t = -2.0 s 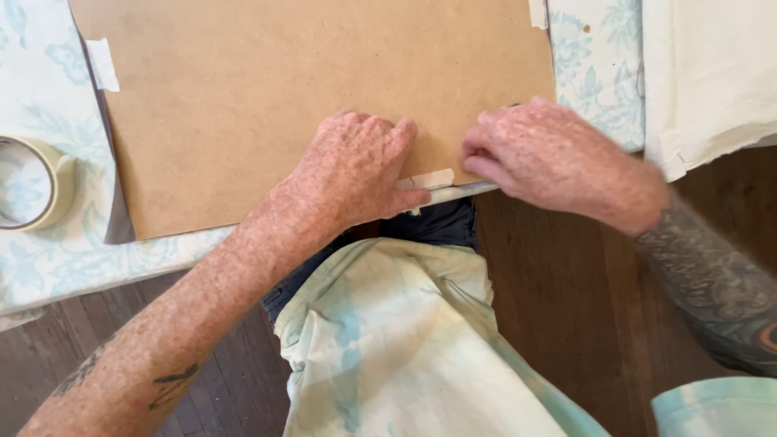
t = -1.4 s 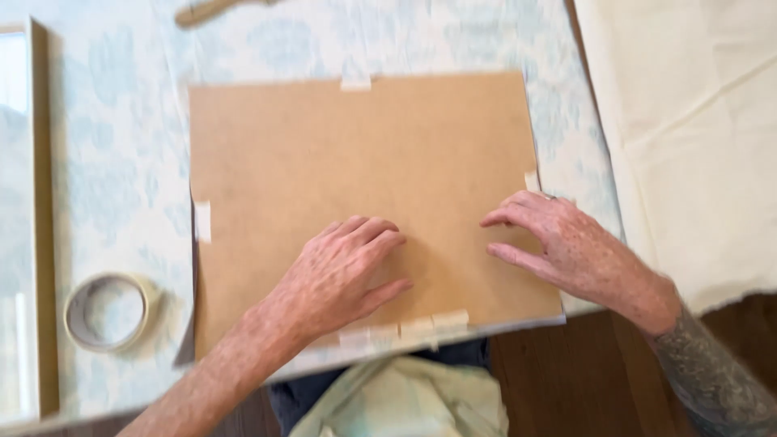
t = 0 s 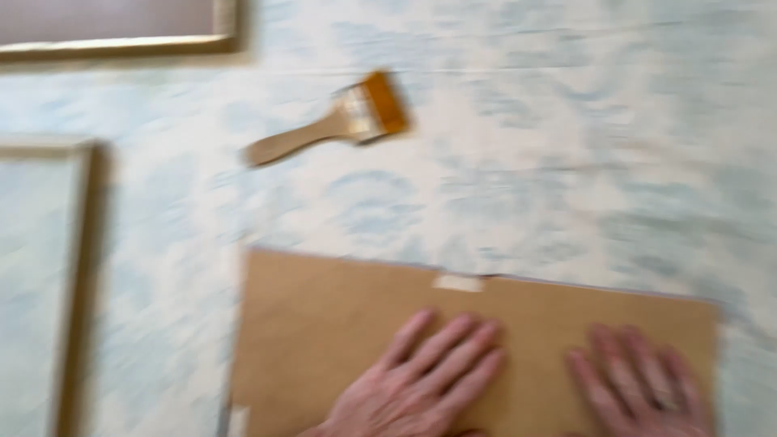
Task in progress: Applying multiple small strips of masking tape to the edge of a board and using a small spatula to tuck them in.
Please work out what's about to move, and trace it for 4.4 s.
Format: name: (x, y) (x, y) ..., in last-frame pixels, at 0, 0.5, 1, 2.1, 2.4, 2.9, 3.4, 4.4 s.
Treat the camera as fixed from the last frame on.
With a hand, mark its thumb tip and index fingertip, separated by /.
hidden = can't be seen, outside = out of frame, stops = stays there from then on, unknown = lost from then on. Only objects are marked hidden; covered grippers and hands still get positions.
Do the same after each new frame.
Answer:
brown backing board with fabric: (474, 364) (474, 394) outside stops
left hand: (483, 423)/(501, 350) (475, 416)/(486, 348) outside outside outside outside outside outside
right hand: (588, 400)/(577, 344) (582, 411)/(586, 332) outside/(571, 417) outside outside outside outside outside

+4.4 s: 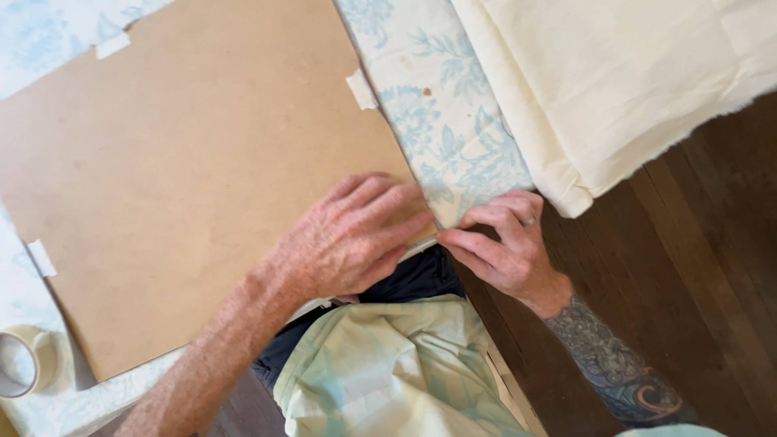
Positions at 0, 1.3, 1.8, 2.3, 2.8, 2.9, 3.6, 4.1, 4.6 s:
roll of masking tape: (24, 361) (24, 361) (24, 361) (24, 361) outside outside outside (12, 370) outside
short strip of masking tape: hidden hidden hidden hidden hidden hidden (0, 352) (4, 348) (58, 410)
left hand: (409, 244)/(426, 218) (426, 335)/(419, 299) (259, 376)/(230, 364) (56, 385)/outside (17, 381)/outside (5, 388)/outside outside outside/(5, 361) outside
right hand: (436, 237)/(446, 231) (438, 242)/(435, 235) (387, 255)/(386, 260) (83, 360)/(37, 341) outside outside (5, 368)/outside outside outside

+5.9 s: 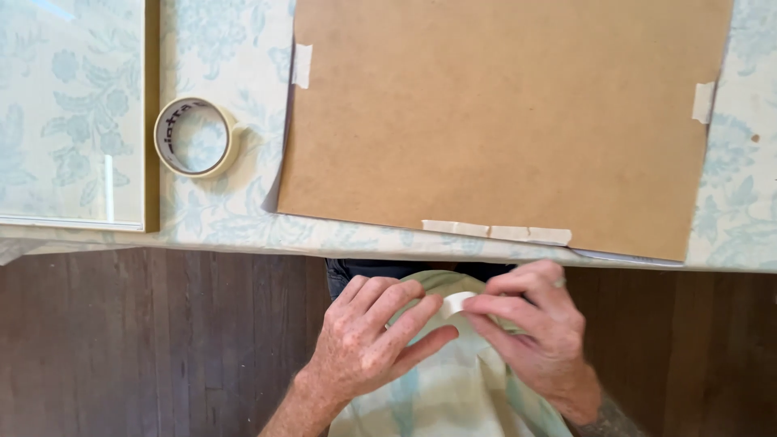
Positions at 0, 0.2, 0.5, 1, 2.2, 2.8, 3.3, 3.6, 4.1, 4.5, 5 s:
short strip of masking tape: (456, 303) (410, 292) (390, 262) (389, 242) (396, 237) (399, 236) (396, 236) (395, 242) stops
left hand: (459, 326)/(436, 303) (388, 301)/(402, 293) (365, 262)/(376, 260) (358, 247)/(376, 236) (385, 241)/(376, 232) (387, 240)/(378, 231) (387, 238)/(377, 229) (380, 243)/(379, 237) (300, 224)/(283, 191) (301, 202)/(278, 178) (357, 216)/(374, 207)
right hand: (464, 307)/(468, 302) (421, 299)/(420, 294) (406, 267)/(400, 267) (414, 251)/(402, 244) (422, 246)/(411, 239) (424, 245)/(414, 237) (421, 246)/(412, 237) (417, 252)/(410, 245) (406, 259)/(406, 247) stops

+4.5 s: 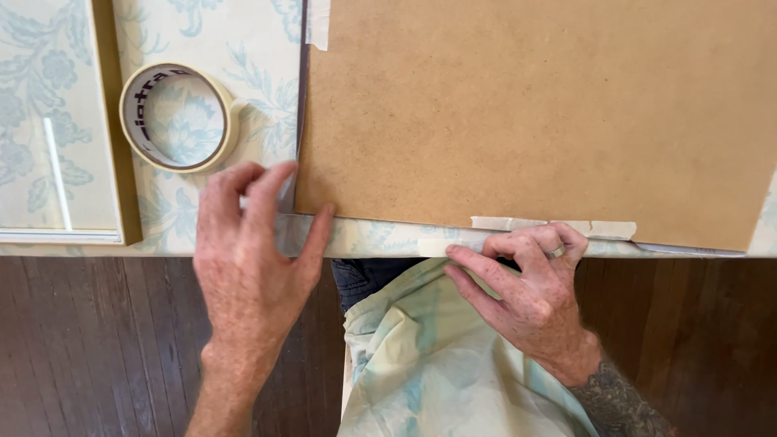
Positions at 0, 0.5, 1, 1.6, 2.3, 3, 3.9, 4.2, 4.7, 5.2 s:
brown backing board with fabric: (540, 97) (540, 97) (540, 97) (540, 97) (540, 97) (540, 97) (571, 77) (565, 89) (571, 99) (571, 105)
short strip of masking tape: (436, 248) (437, 245) (440, 244) (433, 240) (444, 199) (432, 186) (279, 178) (290, 195) (304, 211) (324, 208)
left hand: (325, 201)/(298, 175) (402, 220)/(422, 208) (392, 225)/(409, 189) (301, 199)/(288, 192) (301, 199)/(294, 203) (303, 221)/(303, 212) (325, 239)/(318, 230) (336, 275)/(319, 257) (319, 266)/(320, 259) (316, 259)/(317, 254)
right hand: (452, 257)/(453, 251) (453, 258)/(457, 250) (453, 259)/(459, 250) (440, 265)/(441, 241) (456, 231)/(462, 212) (436, 237)/(448, 199) (337, 230)/(301, 200) (345, 244)/(310, 209) (367, 272)/(320, 227) (377, 264)/(343, 226)

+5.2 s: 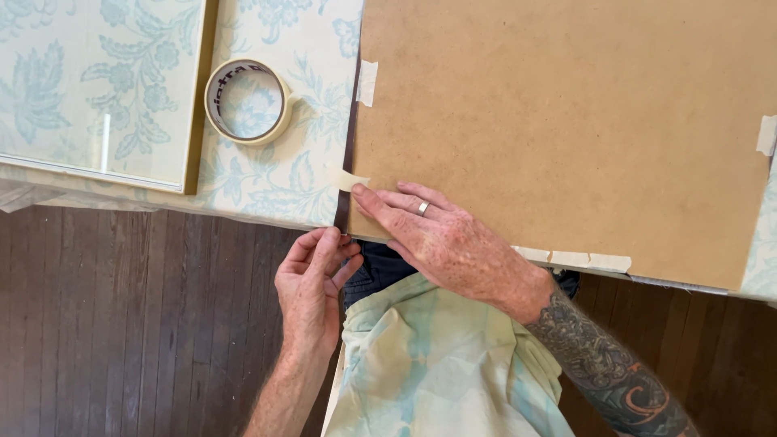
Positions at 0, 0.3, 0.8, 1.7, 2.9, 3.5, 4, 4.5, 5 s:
brown backing board with fabric: (561, 127) (562, 128) (566, 145) stops
short strip of masking tape: (347, 181) (351, 172) (487, 156) (470, 167) (449, 185) (444, 188) (444, 189) (453, 189) (460, 207)
left hand: (332, 233)/(333, 232) (335, 231)/(334, 231) (383, 255)/(369, 260) (339, 234)/(351, 230) (351, 254)/(325, 216) (343, 249)/(333, 220) (341, 241)/(336, 223) (350, 241)/(323, 239) (387, 244)/(387, 240)
right hand: (383, 238)/(360, 195) (385, 239)/(363, 190) (481, 244)/(504, 176) (478, 231)/(480, 181) (449, 251)/(457, 203) (449, 250)/(453, 204) (454, 249)/(456, 205) (453, 246)/(462, 207) (453, 250)/(466, 213)

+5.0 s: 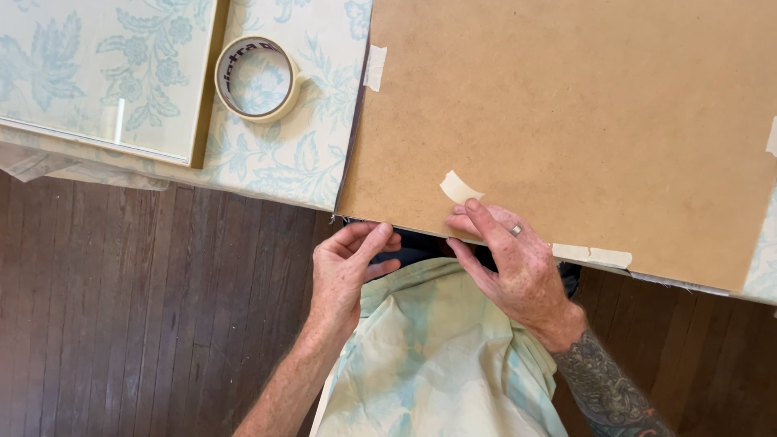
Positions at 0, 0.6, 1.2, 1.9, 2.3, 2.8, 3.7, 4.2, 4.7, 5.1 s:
short strip of masking tape: (460, 189) (462, 281) (460, 261) (458, 248) stops
left hand: (386, 227)/(387, 224) (455, 280)/(452, 268) (451, 260)/(449, 250) (444, 248)/(440, 239) (444, 249)/(439, 239) (445, 247)/(440, 239) (444, 247)/(443, 241) (439, 241)/(444, 242) (447, 233)/(447, 243) (446, 233)/(446, 243)
right hand: (451, 234)/(465, 194) (481, 292)/(476, 288) (471, 267)/(469, 260) (474, 257)/(471, 253) (476, 254)/(474, 247) (476, 253)/(475, 244) (475, 253)/(475, 244) (479, 252)/(474, 244) (483, 244)/(473, 248) (482, 242)/(478, 248)

